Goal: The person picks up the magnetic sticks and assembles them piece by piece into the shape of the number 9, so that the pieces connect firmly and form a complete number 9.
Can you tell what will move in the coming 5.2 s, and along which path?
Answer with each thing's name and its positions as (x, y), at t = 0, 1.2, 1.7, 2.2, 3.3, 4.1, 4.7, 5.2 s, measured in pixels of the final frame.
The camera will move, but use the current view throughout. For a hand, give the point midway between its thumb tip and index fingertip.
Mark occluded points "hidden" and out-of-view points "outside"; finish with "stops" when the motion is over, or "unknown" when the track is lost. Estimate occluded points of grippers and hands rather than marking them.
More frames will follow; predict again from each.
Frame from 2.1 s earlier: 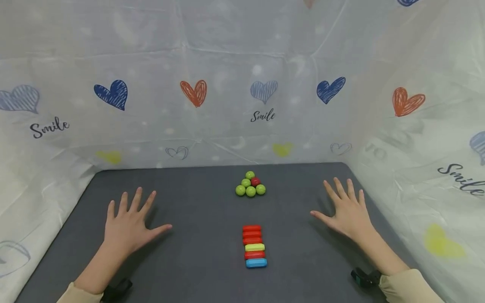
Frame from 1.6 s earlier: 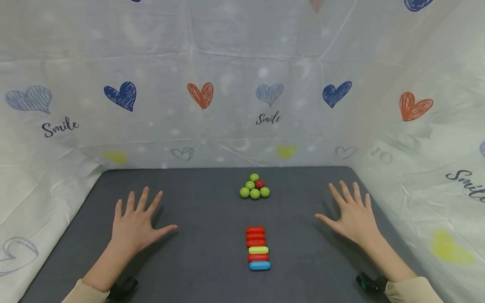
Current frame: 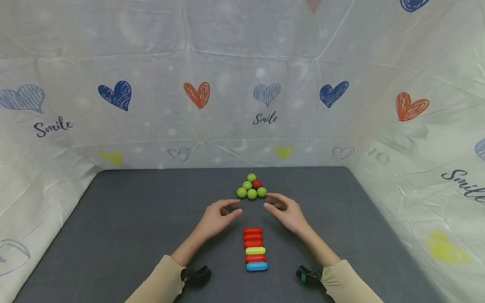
red magnetic stick: (252, 231) (253, 231) (252, 231) (253, 222) (253, 215) stops
left hand: (239, 208) (249, 231) (248, 232) (247, 223) (248, 215) stops
right hand: (264, 201) (255, 232) (255, 233) (254, 224) (264, 199) (261, 193) (260, 193) (262, 201)

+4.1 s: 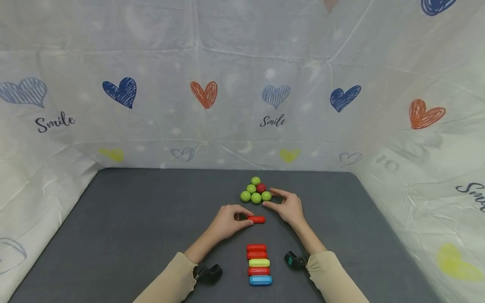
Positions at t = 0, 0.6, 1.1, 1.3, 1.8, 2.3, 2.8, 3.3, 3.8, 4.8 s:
green magnetic ball: (266, 196) (266, 196) (269, 205) (270, 213) stops
left hand: (252, 220) (252, 220) (252, 220) (252, 220) (251, 220) (250, 216) (251, 217) (250, 216) (240, 198) (244, 196)
right hand: (265, 197) (265, 196) (267, 206) (267, 213) (268, 217) stops

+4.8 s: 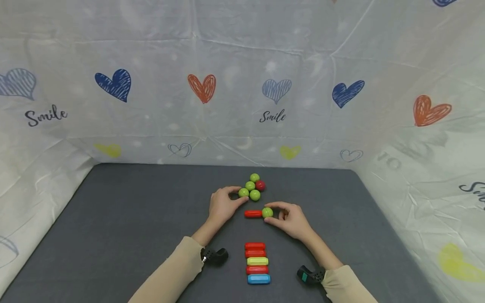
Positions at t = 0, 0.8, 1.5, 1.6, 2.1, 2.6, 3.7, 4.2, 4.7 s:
green magnetic ball: (243, 194) (235, 209) (238, 212) stops
left hand: (243, 193) (234, 209) (237, 212) (237, 212) (238, 211) (238, 212) (237, 211) (234, 206) (233, 207)

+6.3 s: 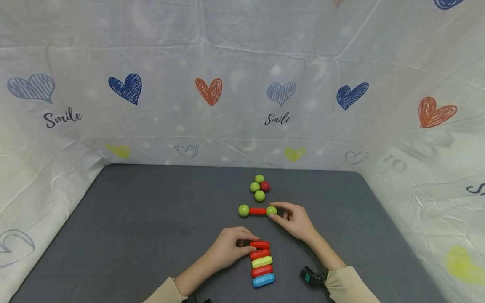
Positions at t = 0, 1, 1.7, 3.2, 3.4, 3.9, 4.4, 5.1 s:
red magnetic stick: (260, 245) (242, 218) (235, 217) (245, 223) stops
left hand: (257, 245) (239, 220) (234, 218) (245, 230) (245, 230) (245, 230) (239, 214) (246, 208)

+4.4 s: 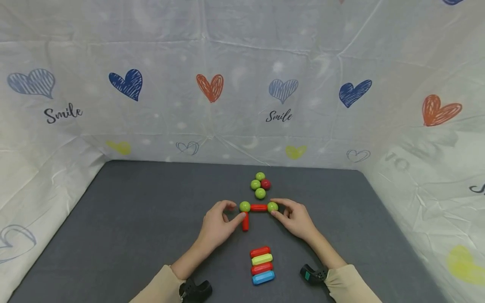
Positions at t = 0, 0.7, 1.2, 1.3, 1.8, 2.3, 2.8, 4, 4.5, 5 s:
green magnetic ball: (260, 194) (260, 194) (260, 194) (260, 194) (260, 194) (260, 194) (260, 194) (261, 194) (264, 206) (256, 230)
left hand: (240, 211) (246, 206) (249, 208) stops
right hand: (269, 208) (269, 209) (269, 209) (269, 209) (269, 209) (269, 203) (264, 197) (260, 194) (261, 208) (253, 231)

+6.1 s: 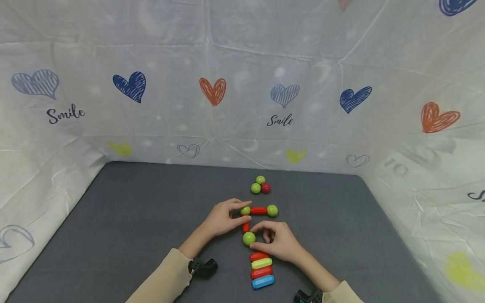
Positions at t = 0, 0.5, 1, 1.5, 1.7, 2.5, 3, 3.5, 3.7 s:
right hand: (248, 240) (246, 239) (246, 238) (246, 238) (246, 239) (260, 248) (264, 253) stops

